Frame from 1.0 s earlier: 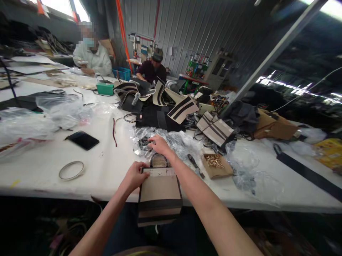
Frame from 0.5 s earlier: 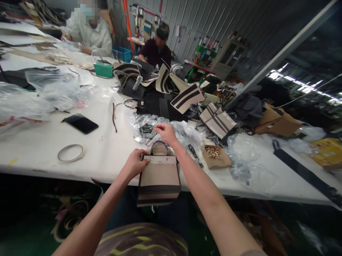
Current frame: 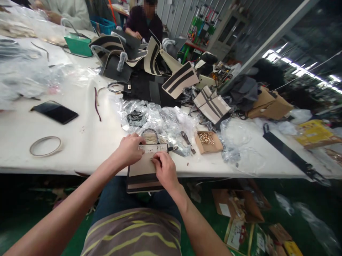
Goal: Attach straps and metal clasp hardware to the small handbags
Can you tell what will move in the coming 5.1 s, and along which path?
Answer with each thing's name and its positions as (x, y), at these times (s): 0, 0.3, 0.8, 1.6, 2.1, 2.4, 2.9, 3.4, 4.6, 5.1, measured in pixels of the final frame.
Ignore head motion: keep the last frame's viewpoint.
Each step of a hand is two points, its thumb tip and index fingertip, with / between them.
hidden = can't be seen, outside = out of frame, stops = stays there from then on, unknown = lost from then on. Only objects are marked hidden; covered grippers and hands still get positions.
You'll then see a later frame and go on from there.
small metal clasp plate: (152, 157) (154, 158) (156, 157) (157, 152) (150, 150) (150, 151) (151, 150) (150, 151) hidden hidden
left hand: (141, 150)/(143, 144) (146, 152)/(145, 141) (152, 151)/(149, 146) (151, 155)/(151, 150) (148, 154)/(152, 149) stops
right hand: (156, 159)/(154, 161) (158, 159)/(156, 161) (159, 159)/(157, 161) (158, 155)/(157, 156) (155, 149)/(150, 150) (155, 149)/(150, 151) (154, 150)/(148, 151) (160, 156)/(149, 149) unknown

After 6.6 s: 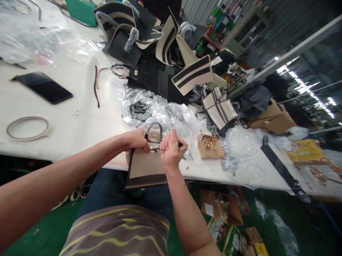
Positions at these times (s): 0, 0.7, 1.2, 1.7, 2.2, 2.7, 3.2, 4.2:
dark-handled metal hand tool: (167, 147) (168, 153) (162, 135) (169, 152) (164, 145) (166, 138) (179, 154) (168, 145)
right hand: (173, 130)/(169, 148) (182, 136)/(175, 155) (160, 112)/(163, 128) (181, 137)/(173, 155) (173, 132)/(168, 150) (166, 113)/(168, 132) (200, 142)/(186, 158) (176, 123)/(173, 142)

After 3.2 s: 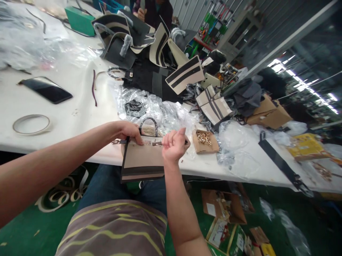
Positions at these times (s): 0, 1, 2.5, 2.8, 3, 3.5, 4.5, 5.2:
dark-handled metal hand tool: (169, 143) (158, 135) (151, 128) (152, 143) (159, 137) (184, 134) (199, 134) (199, 134)
left hand: (144, 147)/(148, 142) (144, 146)/(147, 141) (142, 145)/(144, 141) (142, 145)/(143, 141) (142, 146)/(145, 142) (146, 146)/(147, 142) (147, 139)/(141, 132) (143, 136)/(137, 128)
right hand: (184, 127)/(175, 145) (164, 113)/(163, 132) (151, 101)/(155, 120) (160, 125)/(157, 142) (176, 115)/(172, 134) (180, 122)/(180, 124) (156, 140)/(156, 131) (180, 136)/(181, 130)

